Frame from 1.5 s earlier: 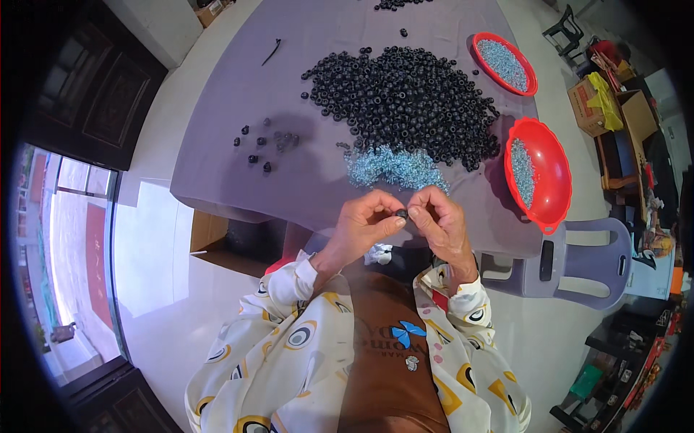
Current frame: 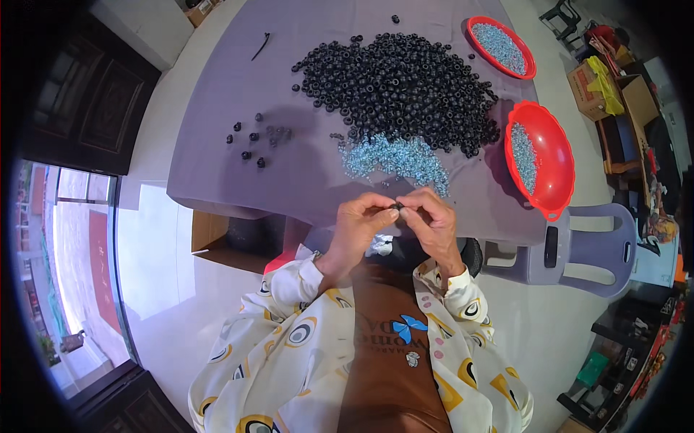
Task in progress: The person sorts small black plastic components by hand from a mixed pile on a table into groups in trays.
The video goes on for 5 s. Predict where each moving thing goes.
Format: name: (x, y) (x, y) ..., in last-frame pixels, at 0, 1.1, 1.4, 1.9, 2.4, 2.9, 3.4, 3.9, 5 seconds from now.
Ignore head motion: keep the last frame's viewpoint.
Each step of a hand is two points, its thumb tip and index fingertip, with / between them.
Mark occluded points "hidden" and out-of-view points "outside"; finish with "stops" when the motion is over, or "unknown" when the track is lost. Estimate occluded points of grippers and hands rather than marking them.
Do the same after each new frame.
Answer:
black plastic ring: (396, 207) (395, 205) (393, 208) (321, 178) (259, 154) stops
black plastic ring: hidden hidden hidden hidden hidden hidden (357, 173) (381, 188) (385, 196)
left hand: (393, 211)/(396, 205) (390, 207)/(395, 204) (389, 210)/(394, 207) (301, 159)/(298, 149) (344, 137)/(350, 129) (352, 127)/(350, 120) (352, 178)/(360, 168) (378, 194)/(384, 180) (380, 200)/(385, 192)
right hand: (403, 211)/(402, 199) (395, 212)/(404, 196) (392, 212)/(399, 203) (398, 203)/(412, 181) (412, 205)/(415, 192) (400, 195)/(401, 186) (393, 184)/(395, 180) (415, 188)/(414, 184) (449, 165)/(451, 159)

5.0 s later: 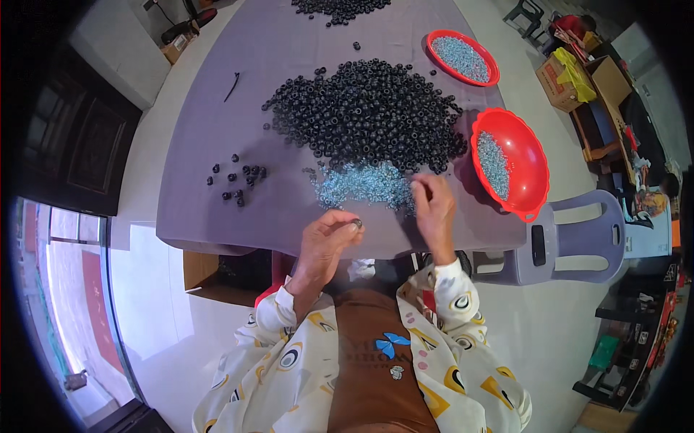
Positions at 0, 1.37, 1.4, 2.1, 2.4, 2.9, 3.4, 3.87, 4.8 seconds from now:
black plastic ring: (357, 223) (360, 228) (360, 227) (366, 229) (366, 231) (366, 233) (365, 235) (336, 212) (255, 144)
left hand: (352, 227)/(356, 220) (367, 232)/(367, 221) (367, 233)/(367, 222) (368, 233)/(370, 225) (366, 235)/(371, 227) (364, 233)/(369, 230) (364, 234)/(370, 233) (333, 215)/(335, 212) (338, 169)/(338, 166)
right hand: (417, 185)/(419, 178) (373, 230)/(375, 224) (373, 230)/(375, 225) (377, 233)/(379, 226) (376, 234)/(378, 228) (372, 238)/(376, 225) (369, 240)/(373, 230) (369, 230)/(381, 210) (443, 218)/(444, 212)

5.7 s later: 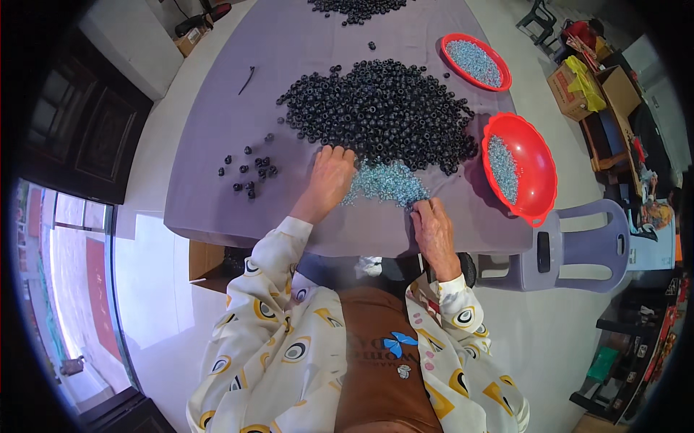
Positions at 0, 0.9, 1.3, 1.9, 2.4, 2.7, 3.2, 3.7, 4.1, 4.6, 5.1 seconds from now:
black plastic ring: hidden (368, 173) (372, 183) (380, 191) (381, 199) (353, 183) (368, 203) (372, 218) (375, 221) (377, 220) (378, 215)
small translucent blue insert: hidden (421, 189) (396, 197) (389, 195) (386, 200) (388, 202) (391, 205) hidden hidden hidden hidden
left hand: (350, 169)/(348, 163) (361, 172)/(369, 167) (365, 182)/(374, 177) (375, 195)/(378, 187) (380, 205)/(378, 194) (353, 188)/(353, 181) (362, 204)/(370, 198) (369, 224)/(372, 214) (369, 221)/(375, 213) (372, 222)/(378, 216) (372, 216)/(378, 210)
right hand: (419, 211)/(420, 208) (423, 190)/(424, 189) (401, 198)/(403, 193) (395, 200)/(394, 194) (388, 204)/(391, 203) (393, 203)/(393, 203) (395, 206)/(396, 202) (380, 228)/(379, 218) (448, 186)/(454, 182) (445, 173)/(457, 174) (450, 177)/(453, 177)

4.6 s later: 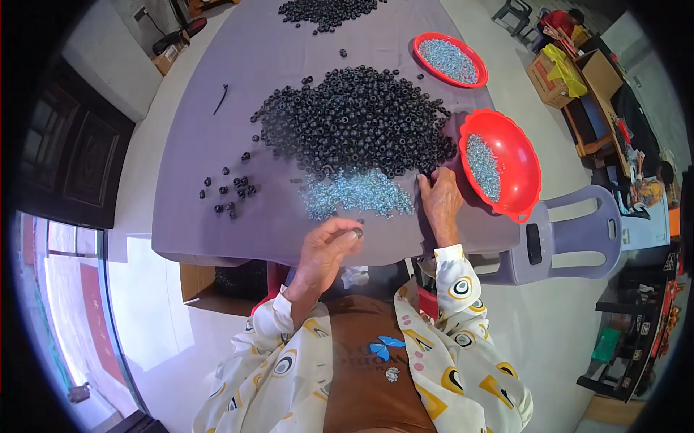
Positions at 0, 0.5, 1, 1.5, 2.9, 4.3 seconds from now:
small translucent blue insert: hidden (426, 179) (367, 229) (363, 233) hidden hidden
right hand: (425, 177)/(437, 176) (430, 182)/(432, 180) (371, 230)/(372, 226) (369, 233)/(371, 230) (363, 242)/(363, 225) (355, 240)/(360, 230)

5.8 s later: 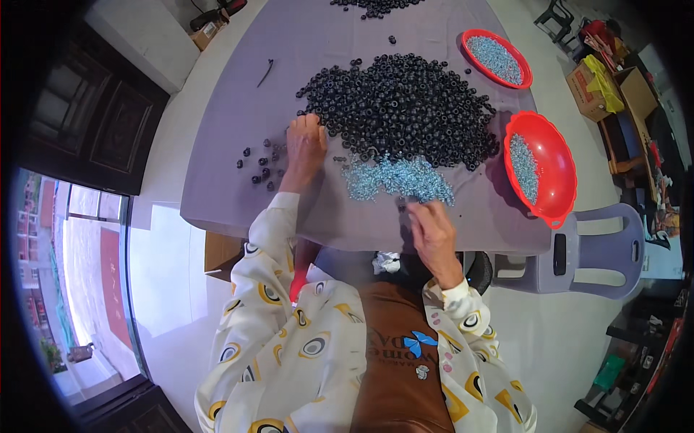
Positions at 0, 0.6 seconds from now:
left hand: (321, 127)/(318, 122) (371, 197)/(382, 189)

